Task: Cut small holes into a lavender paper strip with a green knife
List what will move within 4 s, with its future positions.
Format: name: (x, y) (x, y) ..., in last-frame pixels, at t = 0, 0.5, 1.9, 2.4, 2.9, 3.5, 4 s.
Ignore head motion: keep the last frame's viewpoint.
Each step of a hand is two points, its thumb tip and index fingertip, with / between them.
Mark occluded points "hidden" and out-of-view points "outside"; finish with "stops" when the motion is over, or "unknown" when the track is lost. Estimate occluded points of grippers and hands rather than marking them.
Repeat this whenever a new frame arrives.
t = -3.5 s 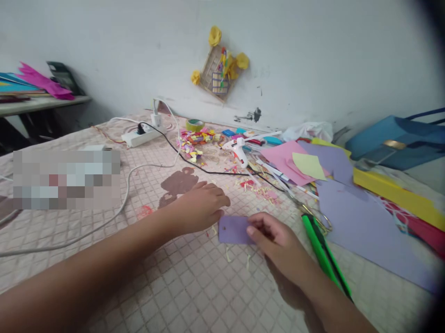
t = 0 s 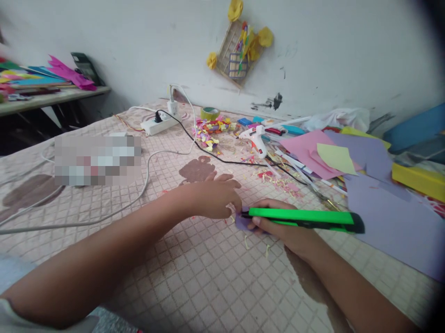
lavender paper strip with holes: (244, 223) (243, 223) (243, 222) (243, 223) (244, 224) (258, 220) (288, 221)
green utility knife: (303, 218) (302, 219) (300, 218) (301, 213) (302, 212) (324, 216) (336, 265)
left hand: (228, 213)/(240, 217) (230, 212)/(240, 216) (230, 212)/(238, 218) (229, 213)/(238, 218) (229, 213)/(239, 217) (236, 220)/(241, 208) (254, 215)/(263, 211)
right hand: (250, 218)/(249, 213) (248, 219)/(246, 214) (251, 221)/(247, 214) (253, 221)/(249, 213) (254, 222)/(250, 212) (268, 210)/(266, 200) (296, 219)/(295, 190)

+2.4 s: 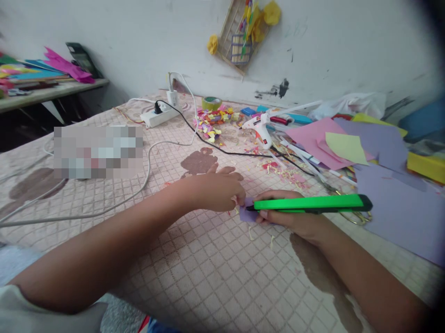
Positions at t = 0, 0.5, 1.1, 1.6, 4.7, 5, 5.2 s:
lavender paper strip with holes: (248, 214) (248, 214) (261, 211) (286, 210) (308, 219) (308, 219) (304, 216)
green utility knife: (310, 203) (311, 202) (334, 206) (340, 255) (365, 272) stops
left hand: (232, 205)/(242, 210) (232, 205)/(242, 209) (240, 211)/(244, 200) (259, 206)/(268, 202) (280, 210)/(275, 210) (280, 211)/(274, 212) (281, 214)/(275, 207)
right hand: (257, 212)/(253, 204) (259, 213)/(254, 203) (273, 201)/(271, 191) (304, 210)/(304, 179) (317, 222)/(330, 190) (318, 221)/(334, 190) (315, 219)/(328, 189)

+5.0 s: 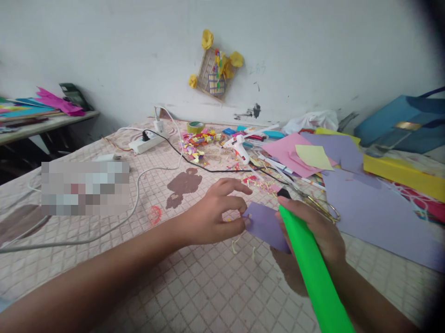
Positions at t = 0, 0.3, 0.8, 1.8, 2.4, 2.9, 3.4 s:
lavender paper strip with holes: (268, 227) (265, 224) (280, 210) (291, 203) (290, 205) (287, 206) (284, 207)
green utility knife: (311, 266) (310, 266) (332, 261) (346, 258) (343, 257) (340, 258) (334, 257)
left hand: (249, 222)/(246, 224) (250, 225)/(247, 219) (233, 191)/(229, 187) (223, 188)/(217, 188) (235, 231)/(236, 235) (203, 177)/(206, 168) (212, 190)/(218, 171)
right hand: (280, 227)/(282, 200) (278, 226)/(278, 200) (297, 210)/(313, 186) (307, 200)/(326, 175) (304, 202)/(319, 177) (302, 201)/(314, 177) (298, 206)/(311, 180)

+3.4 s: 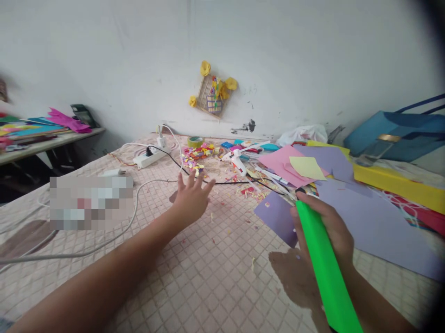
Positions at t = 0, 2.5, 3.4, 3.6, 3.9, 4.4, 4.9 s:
left hand: (213, 203)/(217, 183) (228, 218)/(222, 196) (261, 248)/(261, 230) (242, 217)/(238, 205) (260, 246)/(259, 226) (258, 243)/(258, 223) (248, 232)/(247, 205)

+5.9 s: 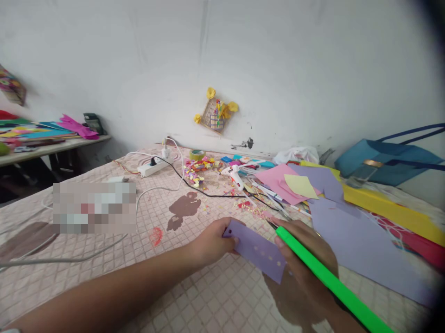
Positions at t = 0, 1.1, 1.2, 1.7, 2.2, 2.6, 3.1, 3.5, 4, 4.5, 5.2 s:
lavender paper strip with holes: (256, 250) (249, 268) (248, 268) (248, 266) (249, 266) (248, 267) (249, 267) (247, 266) (249, 265) (245, 257) (245, 239)
green utility knife: (327, 278) (293, 284) (293, 285) (289, 284) (294, 283) (299, 284) (299, 284) (295, 284) (284, 281) (276, 282) (302, 281)
left hand: (240, 243)/(243, 231) (240, 244)/(240, 216) (240, 245)/(241, 215) (241, 245)/(241, 212) (245, 244)/(239, 203) (247, 246)/(242, 208) (247, 244)/(243, 219) (248, 241)/(243, 234) (248, 234)/(239, 230) (244, 231)/(235, 227) (244, 229)/(237, 232)
right hand: (276, 238)/(269, 223) (262, 258)/(251, 251) (264, 258)/(251, 250) (262, 263)/(250, 253) (264, 259)/(253, 249) (265, 259)/(255, 249) (265, 261)/(256, 251) (265, 260)/(255, 249) (263, 256)/(253, 246) (261, 255)/(251, 246) (253, 250)/(253, 247)

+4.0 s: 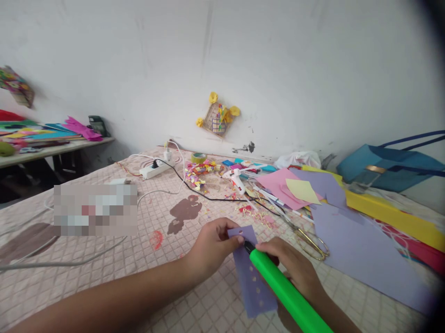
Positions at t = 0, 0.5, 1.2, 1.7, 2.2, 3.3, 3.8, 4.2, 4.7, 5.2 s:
lavender paper strip with holes: (251, 273) (247, 264) (246, 245) (252, 275) (252, 279) (249, 278) (247, 277) (245, 274) stops
green utility knife: (286, 290) (279, 292) (305, 291) (286, 259) (279, 254) (283, 262) (284, 264) (284, 266) stops
left hand: (250, 240)/(240, 235) (246, 237)/(236, 233) (246, 235)/(239, 238) (225, 250)/(225, 251) (224, 251)/(232, 250) (226, 252)/(230, 250) (226, 253)/(230, 251) (227, 253)/(229, 252) stops
right hand: (265, 264)/(255, 252) (263, 263)/(253, 252) (255, 257)/(255, 254) (242, 251)/(244, 255) (241, 253)/(243, 258) (244, 260)/(243, 262) (244, 261)/(245, 264) (243, 258)/(251, 270) stops

